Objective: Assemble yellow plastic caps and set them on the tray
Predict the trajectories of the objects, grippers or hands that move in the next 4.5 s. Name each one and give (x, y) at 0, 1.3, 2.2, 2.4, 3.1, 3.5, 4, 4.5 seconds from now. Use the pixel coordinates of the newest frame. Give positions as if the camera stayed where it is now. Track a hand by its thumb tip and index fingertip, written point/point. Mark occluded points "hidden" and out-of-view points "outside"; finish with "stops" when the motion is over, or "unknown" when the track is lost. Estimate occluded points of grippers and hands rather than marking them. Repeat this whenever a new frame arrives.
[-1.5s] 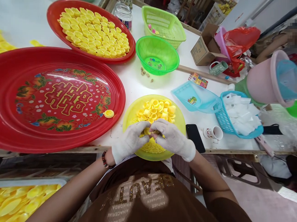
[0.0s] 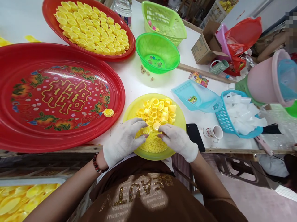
yellow plastic cap: (146, 130) (114, 105) stops
yellow plastic cap: hidden (145, 125) (148, 127) (140, 119) (124, 105) (116, 97) stops
yellow plastic cap: hidden hidden hidden hidden hidden hidden (144, 122) (151, 125)
left hand: (147, 134)/(147, 127) (147, 130)/(148, 122) (147, 132)/(150, 122) (142, 124)/(141, 116) unknown
right hand: (161, 135)/(160, 134) (149, 142)/(147, 135) (160, 137)/(157, 138) (156, 142)/(157, 143) (166, 124)/(165, 120) (167, 124)/(165, 125) (148, 145)/(149, 138) (157, 133)/(155, 132)

